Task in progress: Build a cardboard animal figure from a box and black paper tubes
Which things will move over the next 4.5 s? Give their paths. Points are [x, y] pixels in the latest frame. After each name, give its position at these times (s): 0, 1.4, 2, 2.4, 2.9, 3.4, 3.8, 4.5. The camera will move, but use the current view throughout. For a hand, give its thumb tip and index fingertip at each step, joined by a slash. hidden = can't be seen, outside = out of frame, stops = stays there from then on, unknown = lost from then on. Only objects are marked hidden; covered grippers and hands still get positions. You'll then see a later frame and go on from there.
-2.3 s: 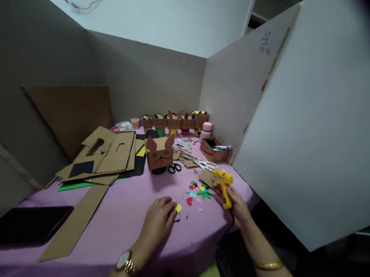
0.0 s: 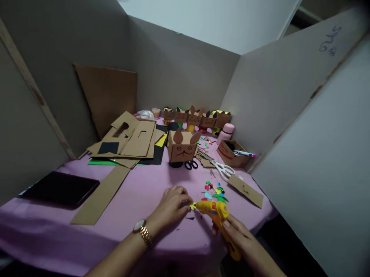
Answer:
yellow hot glue gun: [220, 215] [217, 214] [222, 215] [244, 190] [247, 188] [248, 192] stops
left hand: [190, 207]/[194, 205] [190, 208]/[193, 205] [189, 208]/[193, 204] [188, 205]/[190, 203] [189, 198]/[189, 203] stops
right hand: [221, 218]/[208, 212] [218, 217]/[213, 230] [225, 219]/[215, 222] [245, 201]/[241, 198] [244, 194]/[250, 188] [200, 205]/[197, 209] stops

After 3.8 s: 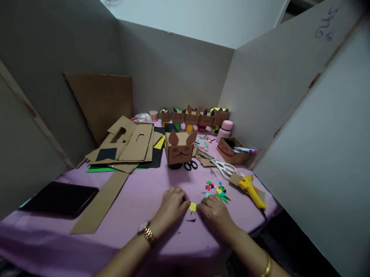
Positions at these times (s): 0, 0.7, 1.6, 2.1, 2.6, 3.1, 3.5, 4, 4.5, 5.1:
yellow paper flower: [193, 207] [192, 207] [192, 197] [177, 180] [172, 167] [173, 167] hidden hidden hidden hidden
left hand: [187, 200]/[188, 205] [189, 199]/[189, 206] [186, 200]/[187, 197] [174, 179]/[174, 183] [170, 165]/[168, 167] [170, 163]/[169, 164] [171, 163]/[170, 163] [171, 163]/[169, 163] [174, 165]/[171, 152] [174, 165]/[173, 155]
right hand: [199, 206]/[198, 213] [198, 206]/[198, 211] [198, 197]/[195, 201] [181, 178]/[180, 182] [174, 165]/[175, 166] [175, 165]/[176, 166] [175, 165]/[176, 167] [177, 168]/[183, 160] [174, 167]/[179, 156] [175, 169]/[179, 157]

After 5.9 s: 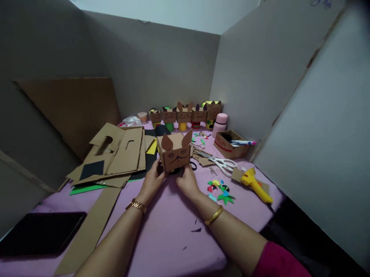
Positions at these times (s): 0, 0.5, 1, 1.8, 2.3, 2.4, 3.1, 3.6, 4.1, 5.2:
yellow hot glue gun: [254, 183] [254, 183] [254, 183] [254, 183] [254, 183] [254, 183] [254, 183] [254, 183] [254, 183] [266, 181]
yellow paper flower: [216, 182] [216, 182] [214, 181] [230, 222] [334, 206] [329, 203] [234, 211] [207, 232] [205, 227] [190, 214]
left hand: [169, 169]/[165, 158] [162, 184]/[159, 177] [176, 199]/[176, 192] [170, 207]/[173, 211] [110, 221]/[110, 214] [133, 224]/[133, 210] [223, 259]/[217, 223] [209, 227]/[203, 240] [204, 223]/[201, 235] [185, 218]/[190, 214]
right hand: [178, 177]/[177, 160] [218, 180]/[216, 179] [216, 181]/[217, 183] [239, 231]/[234, 229] [322, 203]/[329, 214] [321, 203]/[329, 213] [238, 216]/[237, 217] [220, 240]/[210, 235] [212, 217]/[212, 231] [261, 187]/[260, 181]

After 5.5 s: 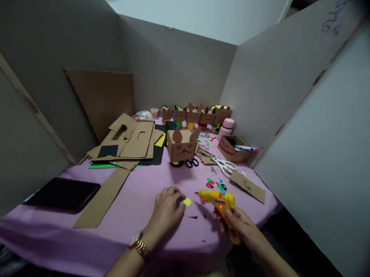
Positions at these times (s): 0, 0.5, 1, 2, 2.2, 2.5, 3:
yellow hot glue gun: [222, 206] [211, 208] [209, 208] [212, 207] [211, 208] [215, 208] [252, 188]
right hand: [225, 207]/[215, 212] [211, 210]/[207, 221] [211, 211]/[208, 220] [213, 209]/[208, 217] [212, 211]/[206, 218] [218, 210]/[211, 218] [249, 196]/[247, 189]

